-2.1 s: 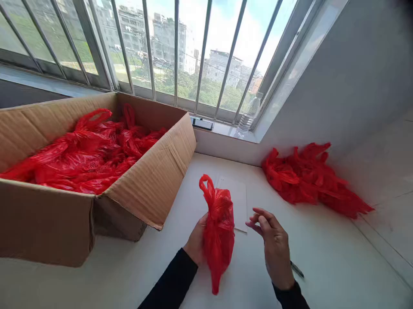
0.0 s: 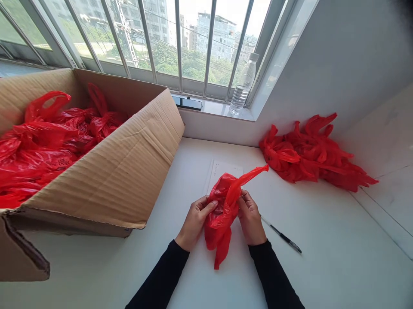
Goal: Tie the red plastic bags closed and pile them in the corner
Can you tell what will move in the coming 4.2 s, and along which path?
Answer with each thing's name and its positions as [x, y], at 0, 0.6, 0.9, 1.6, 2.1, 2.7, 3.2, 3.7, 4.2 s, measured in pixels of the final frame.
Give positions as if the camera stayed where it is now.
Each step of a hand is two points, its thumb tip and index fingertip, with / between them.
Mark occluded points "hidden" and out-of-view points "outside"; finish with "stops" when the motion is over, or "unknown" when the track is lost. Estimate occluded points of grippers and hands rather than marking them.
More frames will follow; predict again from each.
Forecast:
knotted red plastic bag: [221, 213] [223, 203] [217, 200] [216, 200] [217, 202] [218, 203] [213, 193] [212, 189] [223, 195]
left hand: [220, 202]/[223, 201] [216, 200]/[221, 189] [213, 197]/[216, 188] [214, 196]/[215, 186] [215, 199]/[216, 187] [217, 202]/[219, 190] [215, 202]/[207, 181] [217, 202]/[211, 189] [207, 200]/[205, 188]
right hand: [238, 195]/[235, 194] [236, 197]/[230, 195] [229, 202]/[224, 191] [229, 201]/[224, 198] [232, 199]/[228, 195] [229, 202]/[227, 200] [220, 215]/[216, 199] [225, 205]/[223, 194] [230, 205]/[229, 200]

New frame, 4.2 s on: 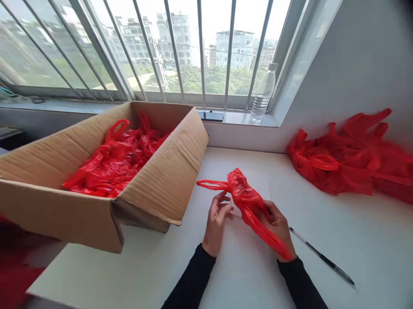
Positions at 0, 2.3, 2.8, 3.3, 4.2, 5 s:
knotted red plastic bag: [313, 165] [313, 165] [313, 165] [314, 157] [242, 214] [248, 223]
right hand: [254, 210]/[253, 205] [258, 197]/[251, 200] [276, 181]/[268, 182] [294, 154]/[297, 152] [270, 194]/[266, 188] [258, 203]/[256, 197]

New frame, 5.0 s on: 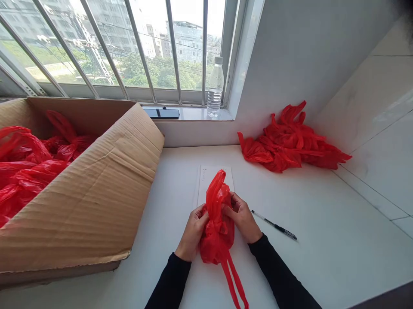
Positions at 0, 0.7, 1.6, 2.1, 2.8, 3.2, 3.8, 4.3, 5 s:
knotted red plastic bag: [217, 227] [219, 227] [207, 215] [217, 207] [213, 209] [218, 207] [215, 211] [209, 205] [210, 198]
left hand: [218, 212]/[219, 204] [218, 211]/[220, 204] [200, 201]/[202, 200] [215, 211]/[214, 197] [206, 203]/[210, 196] [219, 219]/[216, 201] [214, 209]/[214, 199] [206, 203]/[206, 197] [213, 210]/[208, 201]
right hand: [223, 204]/[221, 198] [229, 200]/[225, 194] [218, 210]/[216, 207] [231, 196]/[227, 198] [224, 205]/[223, 204] [228, 200]/[226, 200] [225, 204]/[222, 200] [223, 207]/[216, 201] [224, 204]/[219, 201]

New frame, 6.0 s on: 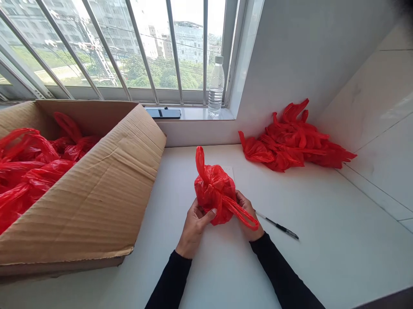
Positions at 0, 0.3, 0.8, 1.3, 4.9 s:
knotted red plastic bag: [256, 149] [256, 149] [256, 149] [256, 149] [199, 221]
left hand: [216, 208]/[212, 192] [212, 206]/[210, 193] [210, 208]/[210, 197] [202, 209]/[202, 198] [191, 205]/[196, 199]
right hand: [225, 202]/[225, 193] [225, 202]/[221, 194] [225, 203]/[221, 194] [226, 212]/[223, 205] [217, 203]/[213, 192]

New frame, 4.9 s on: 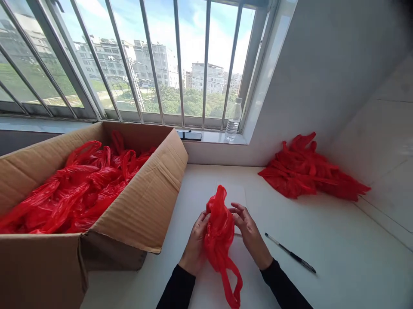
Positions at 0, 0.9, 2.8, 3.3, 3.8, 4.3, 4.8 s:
knotted red plastic bag: [219, 232] [234, 244] [228, 223] [229, 228] [240, 229] [240, 232] [234, 239]
left hand: [214, 215]/[216, 211] [228, 225]/[229, 225] unknown
right hand: [236, 216]/[231, 207] [241, 220]/[241, 212] [242, 226]/[233, 214] [240, 221]/[237, 214] [240, 234]/[236, 223] [240, 228]/[238, 226] [238, 225]/[233, 222]

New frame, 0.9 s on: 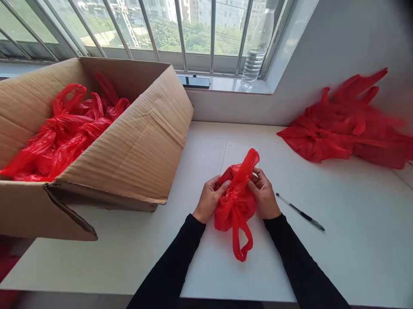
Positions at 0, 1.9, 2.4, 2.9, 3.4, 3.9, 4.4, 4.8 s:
knotted red plastic bag: [236, 199] [238, 183] [238, 186] [238, 191] [239, 192] [236, 196] [240, 186] [231, 181]
right hand: [246, 179]/[246, 171] [247, 185]/[238, 173] [245, 180]/[241, 173] [243, 192]/[240, 181] [244, 187]/[242, 185] [242, 183]/[237, 180] [251, 177]/[246, 170] [239, 186]/[234, 178]

